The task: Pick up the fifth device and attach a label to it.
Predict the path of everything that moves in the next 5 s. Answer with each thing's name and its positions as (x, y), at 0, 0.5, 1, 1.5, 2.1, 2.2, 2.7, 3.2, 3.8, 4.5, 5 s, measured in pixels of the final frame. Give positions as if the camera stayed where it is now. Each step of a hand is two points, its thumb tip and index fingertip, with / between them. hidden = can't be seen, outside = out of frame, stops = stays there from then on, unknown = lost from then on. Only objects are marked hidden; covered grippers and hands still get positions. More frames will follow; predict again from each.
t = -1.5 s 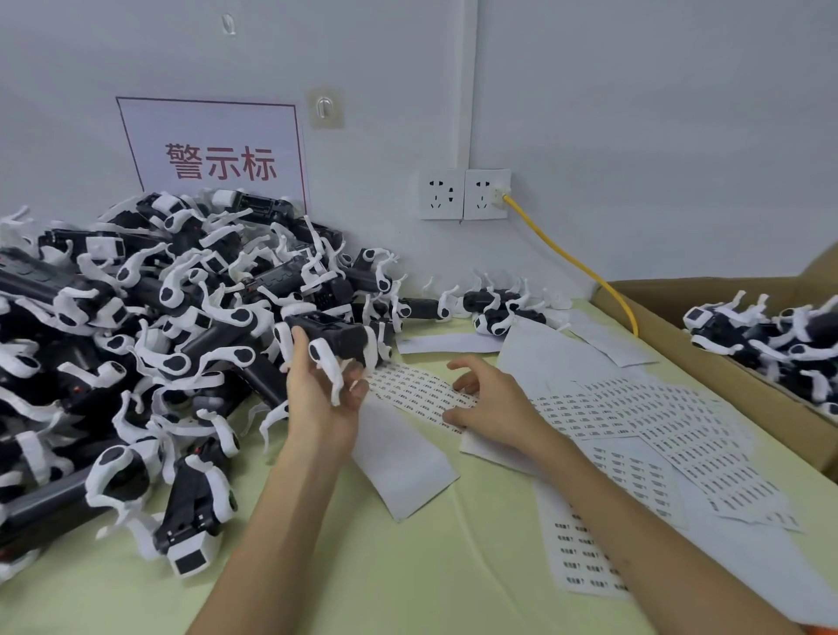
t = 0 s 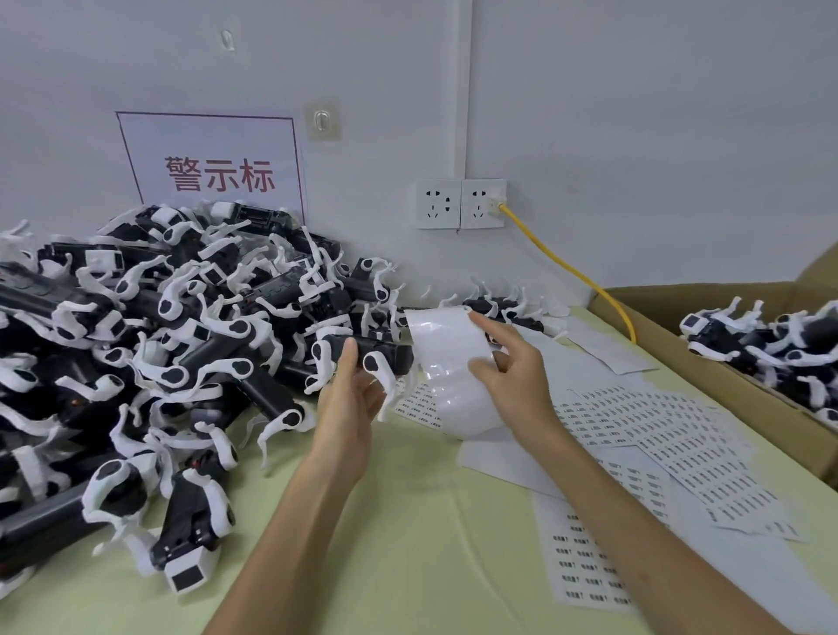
black and white robot dog toy: (367, 355) (389, 367) hidden hidden hidden hidden (366, 361) (389, 353) (419, 342) (417, 339) (425, 343)
nearly empty glossy label sheet: (454, 371) (445, 383) (414, 394) (411, 390) (417, 400) (416, 401) (420, 394) (391, 389) (382, 384) stops
left hand: (364, 338)/(396, 355) (403, 369)/(400, 387) (357, 337)/(423, 348) (418, 373)/(423, 363) (421, 376)/(425, 376) (421, 378)/(428, 376) (424, 379)/(432, 371) (397, 367)/(405, 357) (380, 347)/(412, 346) stops
right hand: (475, 362)/(470, 311) (456, 345)/(460, 315) (436, 364)/(436, 325) (435, 364)/(434, 339) (443, 362)/(438, 363) (444, 360)/(438, 363) (461, 343)/(456, 346) (452, 350)/(451, 324) (443, 366)/(442, 319) (439, 368)/(444, 352) (440, 373)/(434, 375)

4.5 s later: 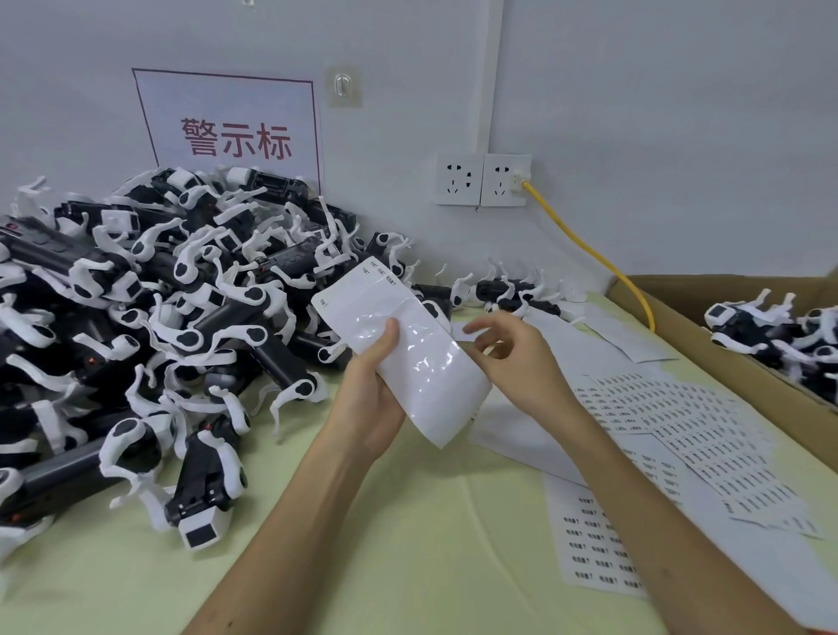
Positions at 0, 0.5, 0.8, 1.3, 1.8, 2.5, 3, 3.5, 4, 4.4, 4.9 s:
black and white robot dog toy: (435, 314) (442, 319) (442, 319) (409, 318) (379, 317) (383, 306) (384, 310) (382, 311) (381, 312) (378, 315) (375, 318)
nearly empty glossy label sheet: (403, 350) (406, 350) (410, 355) (391, 350) (473, 341) stops
small white label sticker: (461, 333) (464, 326) (465, 322) (468, 314) (446, 315) (413, 315) (407, 316) (404, 318) (401, 319) (400, 320) (396, 324)
left hand: (397, 319)/(428, 320) (402, 321)/(422, 323) (407, 322)/(423, 323) (382, 320)/(396, 317) (366, 319)/(395, 312) (384, 314)/(396, 356) (408, 328)/(383, 362) (405, 327)/(382, 360) (402, 326)/(386, 360) (396, 326)/(383, 362) (395, 329)/(379, 362)
right hand: (455, 345)/(460, 329) (455, 351)/(450, 351) (457, 353)/(455, 355) (446, 348)/(471, 321) (522, 326)/(522, 312) (435, 361)/(406, 324) (430, 364)/(401, 324) (429, 363)/(399, 325) (427, 363)/(396, 327) (426, 367)/(393, 331) (424, 368)/(390, 333)

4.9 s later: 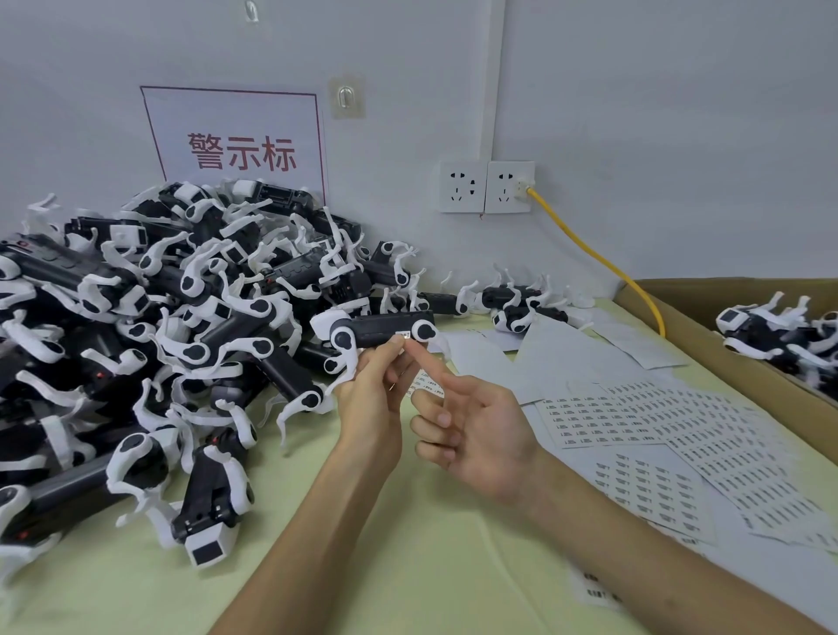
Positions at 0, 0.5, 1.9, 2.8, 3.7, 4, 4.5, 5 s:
black and white robot dog toy: (381, 329) (381, 331) (373, 334) (407, 335) (677, 229) (720, 299) stops
left hand: (401, 339)/(386, 374) (399, 341)/(388, 360) (393, 341)/(396, 356) (410, 332)/(416, 378) (457, 380)/(447, 408) (463, 395)/(458, 417) (466, 416)/(469, 399) (456, 415)/(460, 403)
right hand: (431, 379)/(397, 344) (433, 375)/(398, 346) (462, 359)/(443, 359) (431, 363)/(432, 329) (715, 282)/(680, 273) (615, 307)/(600, 301) (415, 344)/(420, 313) (394, 332)/(401, 336)

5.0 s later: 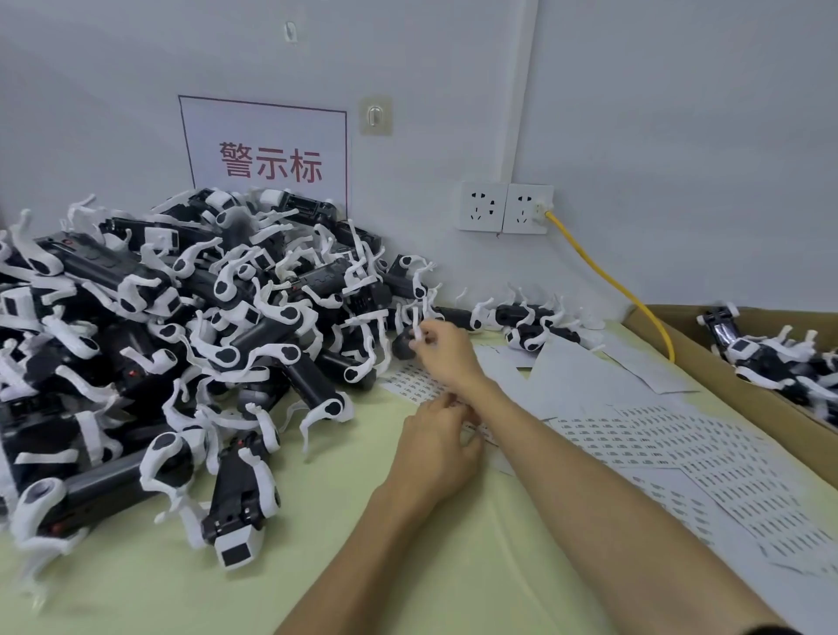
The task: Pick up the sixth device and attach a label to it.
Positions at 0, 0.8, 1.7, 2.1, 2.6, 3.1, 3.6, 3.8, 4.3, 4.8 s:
black and white robot dog toy: (407, 338) (420, 355) (447, 365) (470, 372) (476, 378) (412, 350) (413, 356) (412, 353) (455, 367) (454, 365)
nearly empty glossy label sheet: (504, 374) (504, 374) hidden hidden hidden (502, 372) (483, 367) (501, 415) (528, 466) (533, 444)
left hand: (474, 431)/(477, 419) (429, 339)/(458, 355) (423, 349)/(460, 354) (466, 365)/(487, 366) (469, 371)/(491, 369) (397, 335)/(424, 343) (402, 334)/(439, 371) (396, 331)/(435, 372) (453, 344)/(482, 362) (447, 343)/(479, 354)
right hand: (413, 345)/(419, 349) (461, 366)/(443, 374) (457, 376)/(457, 349) (469, 355)/(474, 349) (483, 356)/(473, 361) (487, 388)/(497, 364) (475, 383)/(478, 388) (456, 418)/(456, 414) (459, 429)/(454, 377) (486, 362)/(484, 345)

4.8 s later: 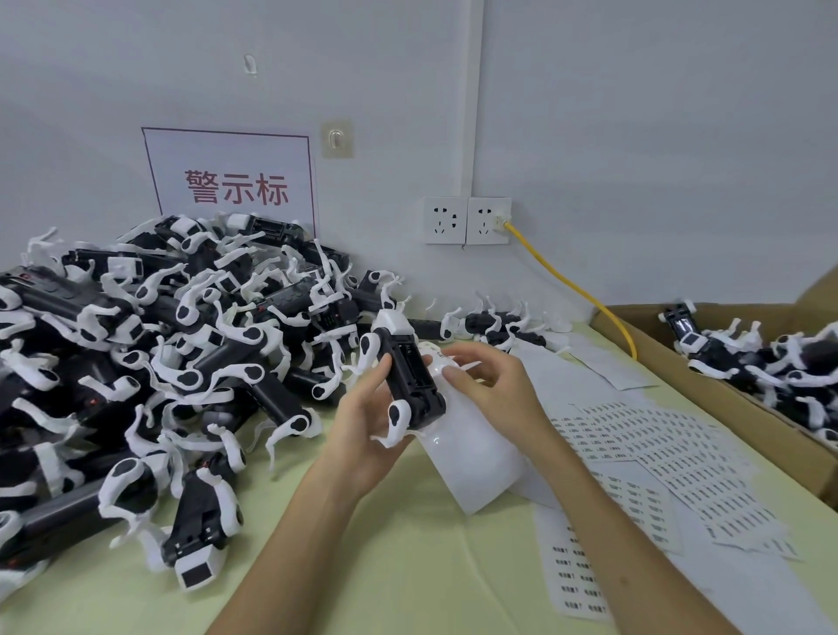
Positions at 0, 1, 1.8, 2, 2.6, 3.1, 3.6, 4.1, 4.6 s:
black and white robot dog toy: (409, 373) (429, 391) (442, 406) (439, 406) (412, 380) (438, 392) (443, 396) (430, 383) (443, 400)
nearly empty glossy label sheet: (469, 443) (474, 453) (483, 465) stops
small white label sticker: hidden hidden (481, 343) (475, 355) (470, 374) (463, 386) (467, 390) hidden hidden
left hand: (400, 353)/(435, 361) (422, 371)/(453, 376) (449, 388)/(459, 413) (452, 397)/(455, 409) (413, 366)/(421, 377) (436, 371)/(456, 381) (441, 376)/(464, 383) (430, 368)/(449, 366) (447, 391)/(457, 401)
right hand: (445, 370)/(443, 353) (454, 371)/(451, 372) (485, 348)/(482, 353) (476, 359)/(475, 344) (491, 350)/(474, 330) (477, 349)/(456, 340) (478, 345)/(455, 341) (464, 360)/(446, 378) (445, 370)/(441, 375)

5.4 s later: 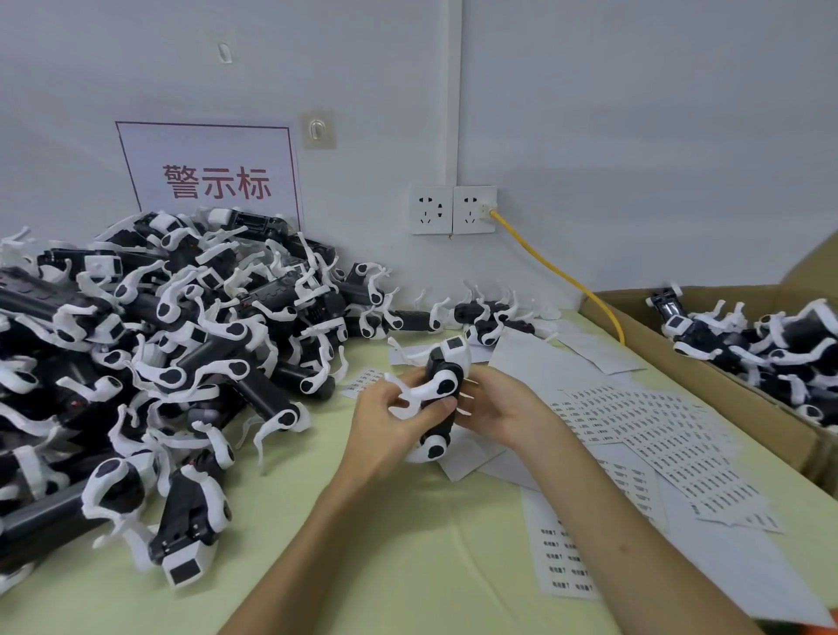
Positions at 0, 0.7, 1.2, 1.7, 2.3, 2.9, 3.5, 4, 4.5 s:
black and white robot dog toy: (441, 399) (358, 355) (356, 348) (355, 345) (352, 345) (348, 347) (351, 346) (345, 350) (345, 350)
small white label sticker: hidden (444, 327) (371, 357) (376, 350) (373, 350) (370, 353) stops
left hand: (450, 398)/(459, 382) (366, 352)/(366, 353) (357, 349)/(382, 357) (378, 356)/(380, 364) (378, 356)/(384, 362) (373, 356)/(377, 370) (374, 353)/(382, 364) (375, 356)/(377, 365) (372, 360)/(371, 369)
right hand: (441, 378)/(437, 372) (457, 343)/(439, 331) (393, 393)/(368, 364) (392, 389)/(370, 358) (389, 392)/(366, 359) (388, 393)/(364, 362) (389, 388)/(366, 360) (386, 391)/(365, 363) (384, 393)/(362, 364)

